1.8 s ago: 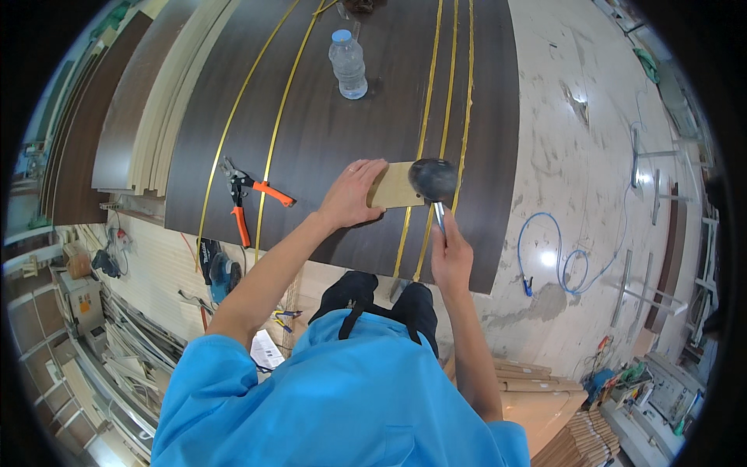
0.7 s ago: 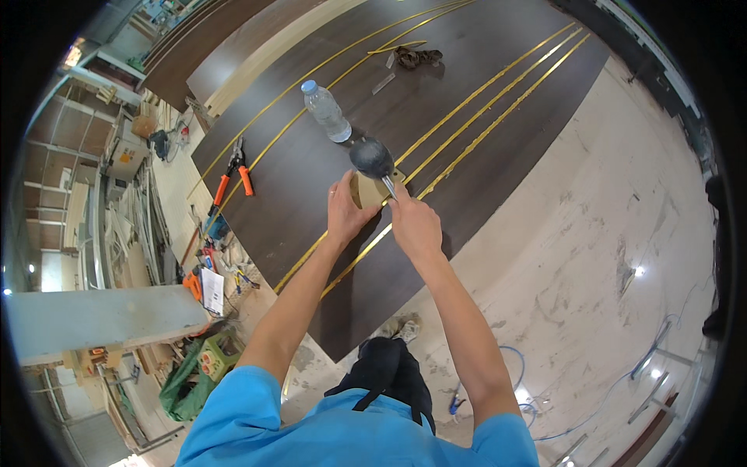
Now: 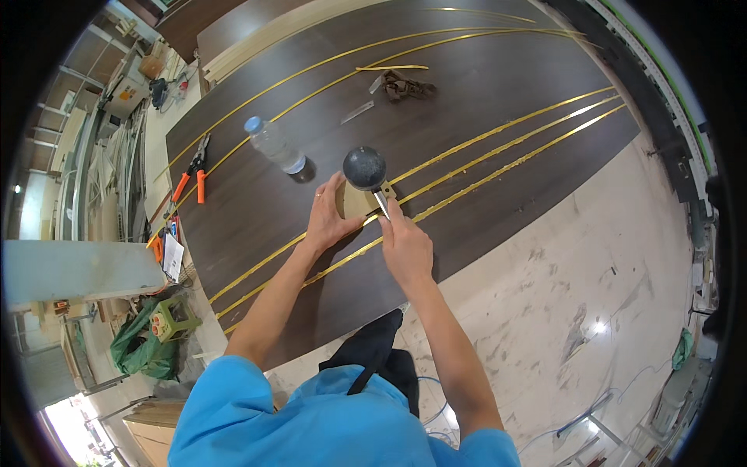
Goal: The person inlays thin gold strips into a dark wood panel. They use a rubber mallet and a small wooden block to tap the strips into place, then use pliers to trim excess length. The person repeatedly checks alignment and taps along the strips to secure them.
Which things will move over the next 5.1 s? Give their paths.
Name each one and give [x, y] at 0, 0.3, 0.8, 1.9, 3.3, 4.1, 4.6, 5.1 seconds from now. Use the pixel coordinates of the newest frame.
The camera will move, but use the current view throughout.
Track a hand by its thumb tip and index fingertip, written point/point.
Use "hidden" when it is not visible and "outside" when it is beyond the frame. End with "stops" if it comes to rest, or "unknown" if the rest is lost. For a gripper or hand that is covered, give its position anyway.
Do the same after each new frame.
black rubber mallet: [368, 175] [399, 161] [430, 151] [510, 108] [563, 98] [588, 86] [596, 86] [598, 83]
small wooden block: [363, 196] [380, 183] [421, 164] [495, 128] [558, 104] [583, 97] [591, 88] [592, 86]
left hand: [361, 220]/[340, 174] [377, 211]/[356, 163] [421, 190]/[394, 143] [494, 150]/[473, 107] [558, 123]/[538, 87] [583, 114]/[567, 82] [591, 103]/[577, 75] [593, 100]/[581, 73]
right hand: [383, 222]/[390, 206] [415, 203]/[420, 186] [456, 183]/[456, 169] [536, 141]/[532, 128] [585, 117]/[581, 106] [606, 107]/[603, 98] [610, 103]/[608, 96] [612, 102]/[609, 97]

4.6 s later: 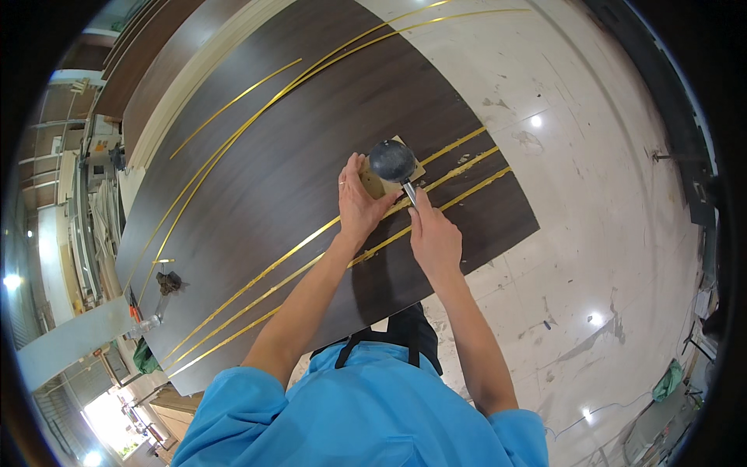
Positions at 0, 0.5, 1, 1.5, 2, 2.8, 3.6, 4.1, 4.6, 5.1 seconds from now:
black rubber mallet: [396, 166] [423, 143] [440, 133] [464, 124] [506, 135] [443, 181] [353, 90] stops
small wooden block: [388, 170] [402, 158] [418, 145] [433, 134] [422, 133] [278, 186] stops
left hand: [399, 193]/[356, 154] [413, 179]/[374, 137] [427, 167]/[390, 123] [444, 158]/[407, 112] [423, 157]/[390, 115] [322, 200]/[292, 189] [465, 251]/[463, 256] [526, 300]/[524, 302] [548, 280]/[548, 281] [469, 280]/[472, 273]
right hand: [411, 208]/[420, 185] [434, 193]/[442, 173] [448, 183]/[456, 167] [466, 169]/[476, 152] [495, 183]/[500, 172] [469, 223]/[471, 196] [389, 77]/[376, 63] [462, 128]/[465, 134] [479, 135]/[475, 137] [409, 104]/[394, 103]

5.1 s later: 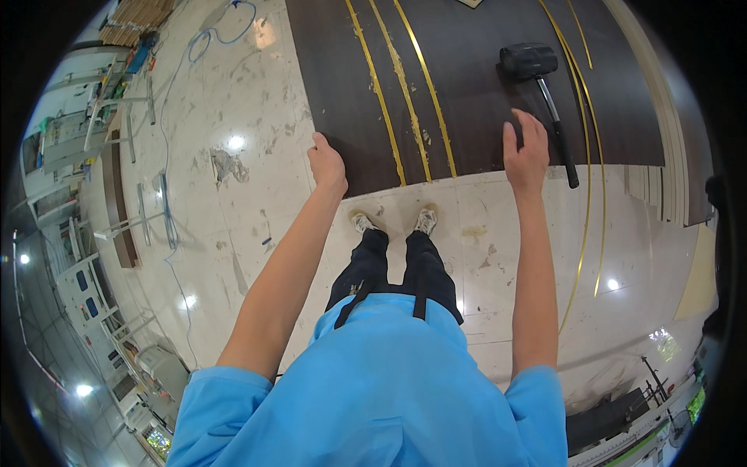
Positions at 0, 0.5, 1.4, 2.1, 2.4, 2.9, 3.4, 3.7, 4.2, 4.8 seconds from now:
left hand: [313, 133]/[322, 144] [317, 133]/[327, 150] [315, 135]/[324, 150] [345, 147]/[353, 158] [277, 146]/[283, 153] [252, 64]/[259, 69] [227, 53]/[231, 59] outside unknown
right hand: [508, 125]/[515, 112] [505, 116]/[508, 109] [507, 119]/[510, 110] [520, 132]/[525, 121] [519, 112]/[530, 109] [409, 5]/[421, 2] outside outside unknown

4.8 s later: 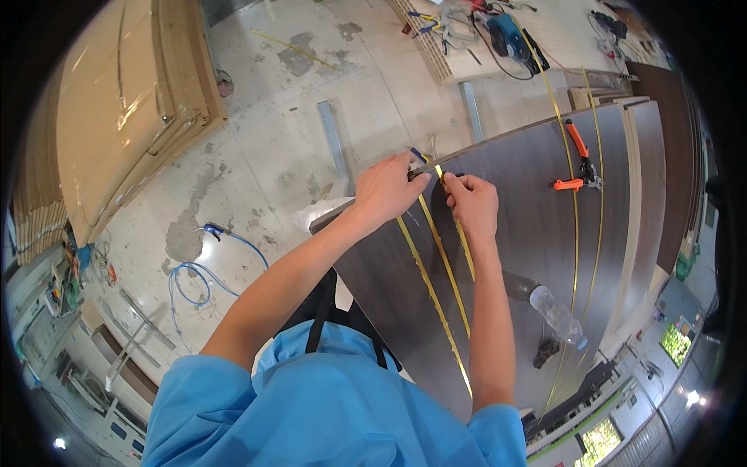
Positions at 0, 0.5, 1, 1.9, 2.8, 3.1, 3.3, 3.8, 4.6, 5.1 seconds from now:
left hand: [424, 178]/[409, 164] [432, 178]/[422, 178] [427, 176]/[420, 176] [386, 188]/[390, 189] [373, 167]/[374, 161] [367, 149]/[371, 146] [367, 135]/[368, 132] [365, 144]/[338, 123] [361, 126]/[330, 111] [360, 127]/[331, 111]
right hand: [447, 176]/[448, 192] [441, 177]/[447, 198] [439, 175]/[445, 195] [438, 173]/[445, 196] [365, 202]/[374, 208] [381, 285]/[382, 286] [420, 335]/[421, 332] [454, 372]/[460, 381] unknown

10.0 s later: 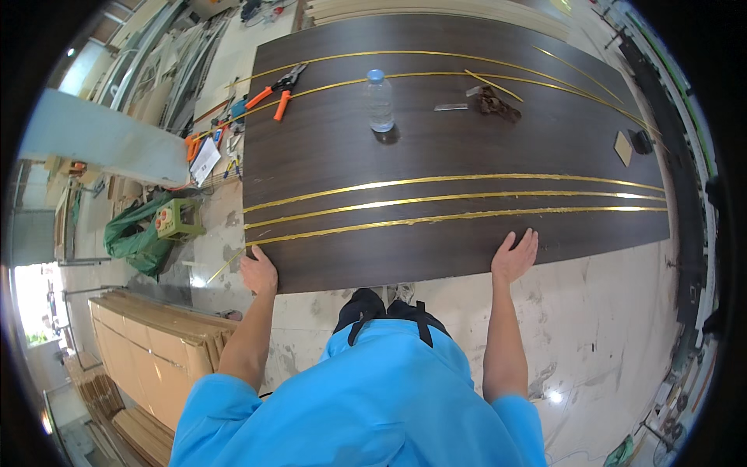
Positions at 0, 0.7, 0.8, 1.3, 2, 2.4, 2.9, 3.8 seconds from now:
left hand: [254, 246]/[248, 259] [257, 246]/[250, 258] [257, 246]/[249, 258] [255, 246]/[250, 259] [246, 242]/[238, 255] [288, 235]/[269, 245] [405, 225]/[379, 231] [551, 237]/[539, 244]
right hand: [513, 233]/[531, 229] [515, 232]/[533, 228] [516, 233]/[533, 228] [514, 233]/[532, 229] [494, 245]/[510, 234] [506, 282]/[518, 266] [609, 279]/[614, 271] [659, 205]/[660, 198]

